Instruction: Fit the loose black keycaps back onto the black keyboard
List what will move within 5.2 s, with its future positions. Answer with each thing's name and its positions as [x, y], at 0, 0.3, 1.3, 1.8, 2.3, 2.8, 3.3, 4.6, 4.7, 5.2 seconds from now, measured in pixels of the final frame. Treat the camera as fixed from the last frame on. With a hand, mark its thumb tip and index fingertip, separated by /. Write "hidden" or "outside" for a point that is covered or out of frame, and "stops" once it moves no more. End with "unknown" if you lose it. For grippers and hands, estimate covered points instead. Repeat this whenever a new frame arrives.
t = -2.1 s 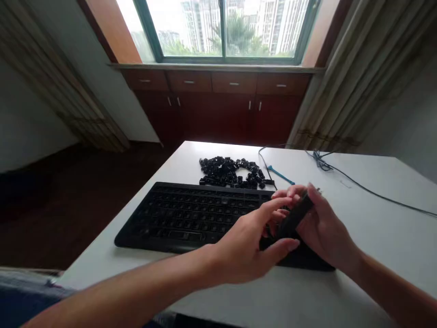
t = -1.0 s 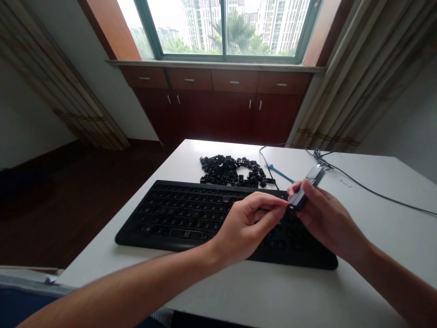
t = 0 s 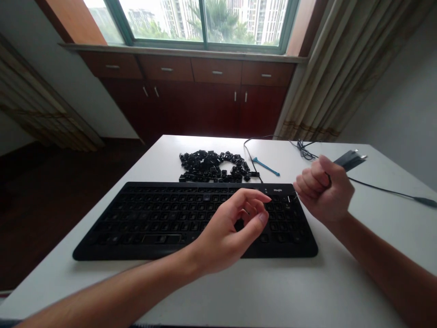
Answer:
dark grey keycap puller tool: [333, 170] [331, 169] [309, 163] [311, 166] [307, 163] [295, 160] [305, 160] [294, 161] [288, 160] [301, 159]
right hand: [319, 156]/[329, 186] [319, 157]/[326, 188] [291, 152]/[309, 178] [289, 161]/[308, 185] [286, 156]/[305, 179] [275, 159]/[293, 179] [283, 160]/[303, 180] [272, 164]/[292, 176] [271, 166]/[291, 177] [280, 164]/[299, 180]

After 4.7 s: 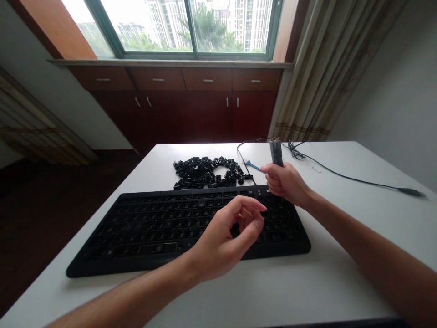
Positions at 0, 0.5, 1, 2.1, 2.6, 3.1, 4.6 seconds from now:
dark grey keycap puller tool: [277, 161] [289, 160] [293, 162] [280, 162] [282, 162] [284, 162] [275, 182]
right hand: [262, 168]/[282, 177] [269, 166]/[289, 180] [273, 169]/[294, 180] [265, 164]/[277, 172] [265, 165]/[277, 172] [266, 165]/[280, 173] [279, 186]/[275, 180]

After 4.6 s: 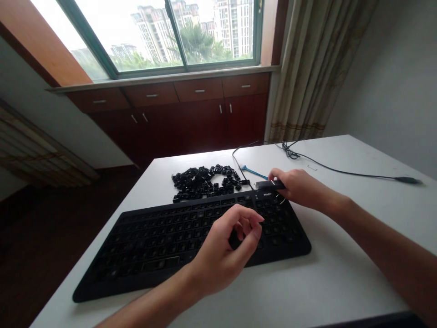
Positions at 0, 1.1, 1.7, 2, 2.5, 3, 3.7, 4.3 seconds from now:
dark grey keycap puller tool: [272, 185] [275, 183] [280, 185] [290, 181] [281, 184] [282, 179] [282, 174] [294, 186]
black keycap: hidden hidden hidden [280, 200] [279, 200] [279, 199] [258, 201] hidden
left hand: [258, 230]/[262, 224] [286, 229]/[285, 200] [278, 213]/[286, 214] [277, 206]/[285, 205] [275, 205]/[285, 201] [274, 203]/[282, 199] [260, 207]/[260, 201] [258, 207]/[259, 203]
right hand: [276, 188]/[271, 184] [275, 189]/[274, 189] [273, 188]/[273, 190] [280, 195]/[278, 195] [278, 196]/[279, 196] [278, 193]/[276, 193] [274, 184]/[268, 180] [273, 193]/[285, 196]

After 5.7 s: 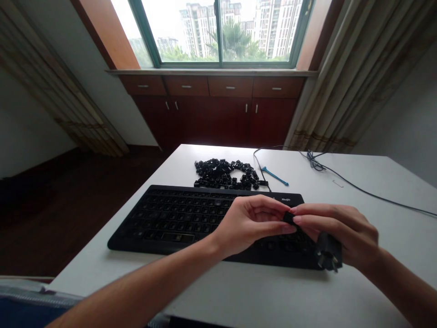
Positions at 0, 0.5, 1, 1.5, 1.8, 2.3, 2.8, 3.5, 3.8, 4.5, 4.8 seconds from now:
dark grey keycap puller tool: [328, 249] [330, 252] [319, 252] [324, 258] [328, 270] [328, 267] [328, 272] [327, 271] [326, 265] [333, 264] [332, 269]
black keycap: [289, 218] [289, 221] [289, 231] [290, 240] [291, 245] [291, 244] [292, 246] [291, 245] [290, 239] [281, 228] [281, 234]
left hand: [293, 236]/[292, 212] [293, 241]/[290, 216] [294, 247]/[288, 228] [297, 259]/[287, 238] [298, 270]/[287, 242] [300, 269]/[289, 242] [302, 267]/[290, 241] [305, 268]/[289, 240] [301, 262]/[288, 235] [294, 254]/[277, 218] [298, 264]/[280, 228]
right hand: [307, 226]/[298, 222] [301, 226]/[298, 221] [296, 236]/[292, 224] [301, 242]/[302, 237] [305, 248]/[304, 249] [311, 249]/[300, 247] [313, 252]/[300, 247] [313, 251]/[300, 246] [306, 245]/[298, 237] [303, 243]/[295, 231] [304, 254]/[289, 232]

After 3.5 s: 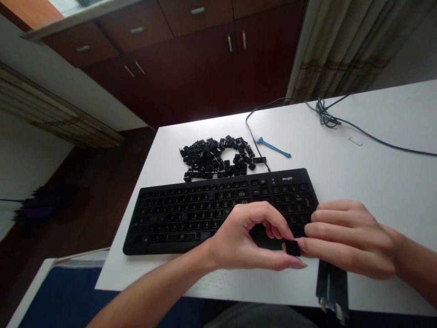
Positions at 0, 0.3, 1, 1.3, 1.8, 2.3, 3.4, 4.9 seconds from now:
dark grey keycap puller tool: [333, 279] [332, 275] [341, 279] [339, 285] [328, 282] [340, 291] [342, 297] [340, 259]
black keycap: [292, 247] [290, 241] [280, 231] [280, 239] [284, 246] [292, 250] [292, 255] [290, 229]
left hand: [307, 276]/[290, 242] [303, 268]/[288, 238] [295, 262]/[274, 222] [299, 279]/[278, 234] [302, 297]/[285, 230] [301, 288]/[294, 244] [297, 288]/[292, 252] [287, 234]/[296, 232]
right hand: [317, 253]/[302, 246] [309, 246]/[300, 240] [306, 244]/[296, 237] [307, 256]/[289, 241] [313, 256]/[288, 243] [318, 254]/[298, 245] [310, 259]/[307, 256] [300, 229]/[295, 227]

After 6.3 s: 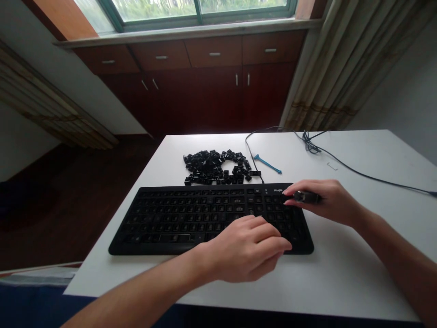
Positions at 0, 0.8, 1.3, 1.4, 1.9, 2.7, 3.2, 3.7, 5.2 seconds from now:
dark grey keycap puller tool: [309, 197] [312, 201] [310, 205] [312, 202] [317, 172] [299, 185] [305, 189] [304, 188] [312, 220]
black keyboard: [214, 218] [214, 218] [214, 218] [214, 218] [214, 218] [214, 218] [214, 218] [225, 218] [243, 217]
left hand: [280, 254]/[292, 248] [281, 263]/[285, 256] [281, 261]/[284, 255] [280, 260]/[283, 255] [279, 263]/[282, 255] [279, 263]/[280, 256] [280, 264]/[280, 256] [160, 214]/[152, 196] [175, 263]/[156, 231]
right hand: [293, 204]/[288, 194] [296, 204]/[289, 200] [300, 207]/[288, 204] [299, 206]/[288, 198] [305, 159]/[299, 158] [281, 172]/[297, 198] [286, 199]/[299, 197] [290, 194]/[291, 181] [302, 217]/[301, 197]

